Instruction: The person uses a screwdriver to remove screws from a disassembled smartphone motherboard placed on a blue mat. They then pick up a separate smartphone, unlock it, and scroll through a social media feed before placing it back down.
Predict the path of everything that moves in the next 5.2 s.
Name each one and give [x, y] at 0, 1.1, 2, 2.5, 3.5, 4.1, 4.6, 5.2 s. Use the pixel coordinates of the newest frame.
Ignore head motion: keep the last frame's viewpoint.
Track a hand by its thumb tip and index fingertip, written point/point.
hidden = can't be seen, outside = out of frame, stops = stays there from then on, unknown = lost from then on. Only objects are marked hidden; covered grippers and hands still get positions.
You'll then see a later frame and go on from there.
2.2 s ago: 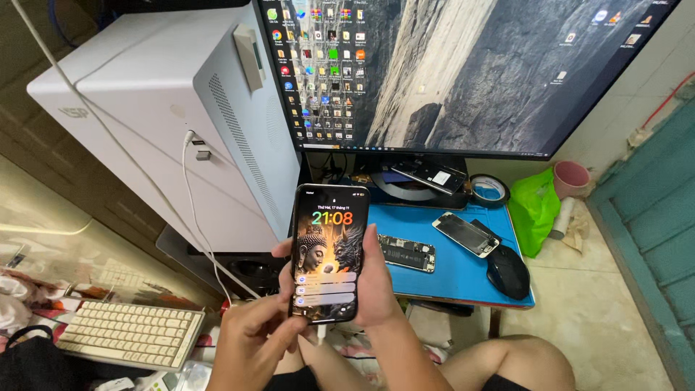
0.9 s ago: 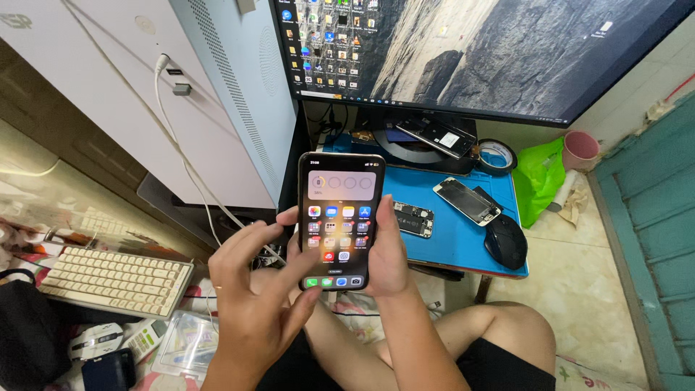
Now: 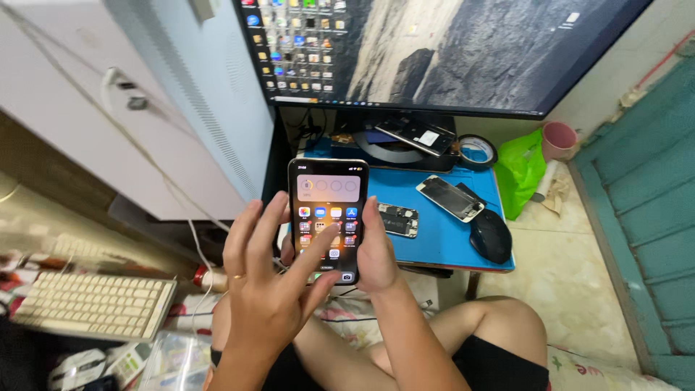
black touchscreen smartphone: [328, 223] [361, 149] [328, 154] [327, 148] [331, 148] [337, 149] stops
left hand: [337, 280]/[332, 234] [366, 207]/[316, 158] [353, 212]/[296, 172] [349, 206]/[293, 162] [348, 206]/[297, 163] [354, 205]/[302, 162] stops
right hand: [374, 202]/[319, 195] [400, 137]/[324, 144] [346, 154]/[341, 131] [335, 185]/[339, 135] [338, 188]/[344, 140] [346, 180]/[348, 147] [350, 170]/[345, 148] [349, 178]/[347, 149]

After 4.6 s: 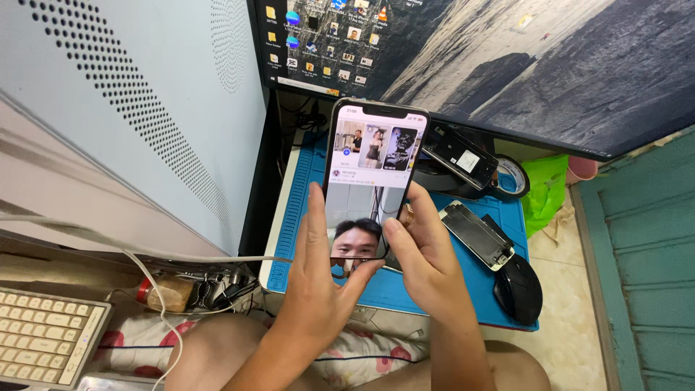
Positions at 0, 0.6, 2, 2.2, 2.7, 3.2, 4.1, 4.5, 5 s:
left hand: [382, 263]/[313, 193] [380, 268]/[313, 198] [379, 268]/[310, 197] [377, 268]/[305, 195] [373, 269]/[308, 199] [377, 271]/[307, 197] [373, 273]/[312, 204] [378, 281]/[312, 195] [356, 279]/[321, 203]
right hand: [389, 225]/[380, 184] [383, 234]/[382, 184] [377, 236]/[379, 186] [375, 234]/[374, 186] [369, 249]/[383, 188] [380, 237]/[381, 184] [366, 268]/[390, 188] [390, 249]/[390, 186] [410, 234]/[398, 188]

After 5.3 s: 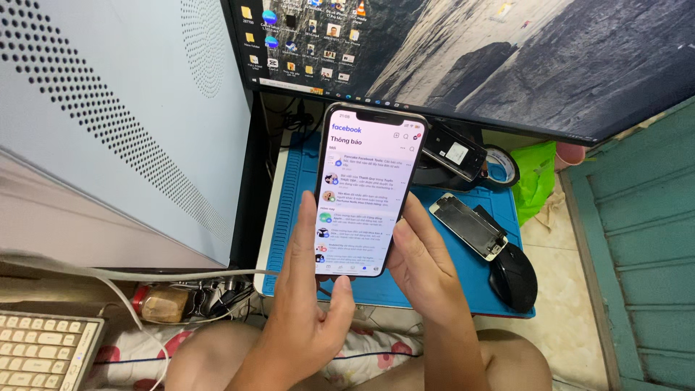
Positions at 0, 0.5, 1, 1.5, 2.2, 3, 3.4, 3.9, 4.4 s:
black touchscreen smartphone: [363, 192] [357, 194] [363, 195] [367, 199] [392, 212] [366, 203] [361, 200] [362, 202] [373, 207]
left hand: [345, 282]/[309, 209] [337, 271]/[298, 205] [376, 288]/[304, 205] [380, 292]/[310, 208] [381, 278]/[340, 232] [381, 291]/[307, 208] [378, 288]/[301, 205] [377, 291]/[300, 204] [382, 297]/[305, 217]
right hand: [402, 232]/[387, 187] [394, 233]/[379, 188] [392, 233]/[371, 192] [371, 256]/[372, 199] [402, 189]/[400, 171] [404, 203]/[390, 149] [361, 252]/[375, 176] [359, 258]/[375, 183] [394, 219]/[391, 173]

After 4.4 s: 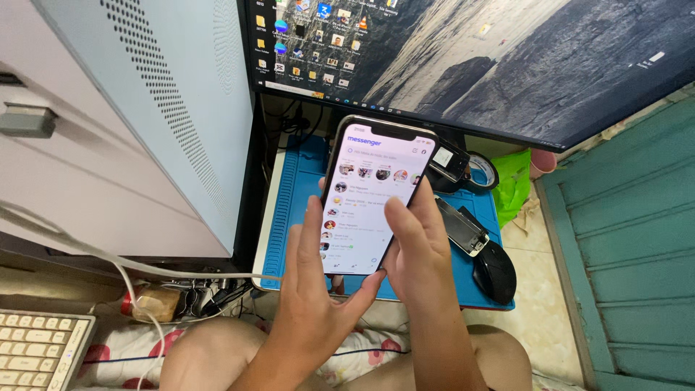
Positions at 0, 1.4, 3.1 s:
black touchscreen smartphone: [371, 198] [385, 205] outside
left hand: [379, 281]/[310, 205] [376, 293]/[327, 210] outside
right hand: [391, 207]/[387, 168] [445, 194]/[392, 165] unknown

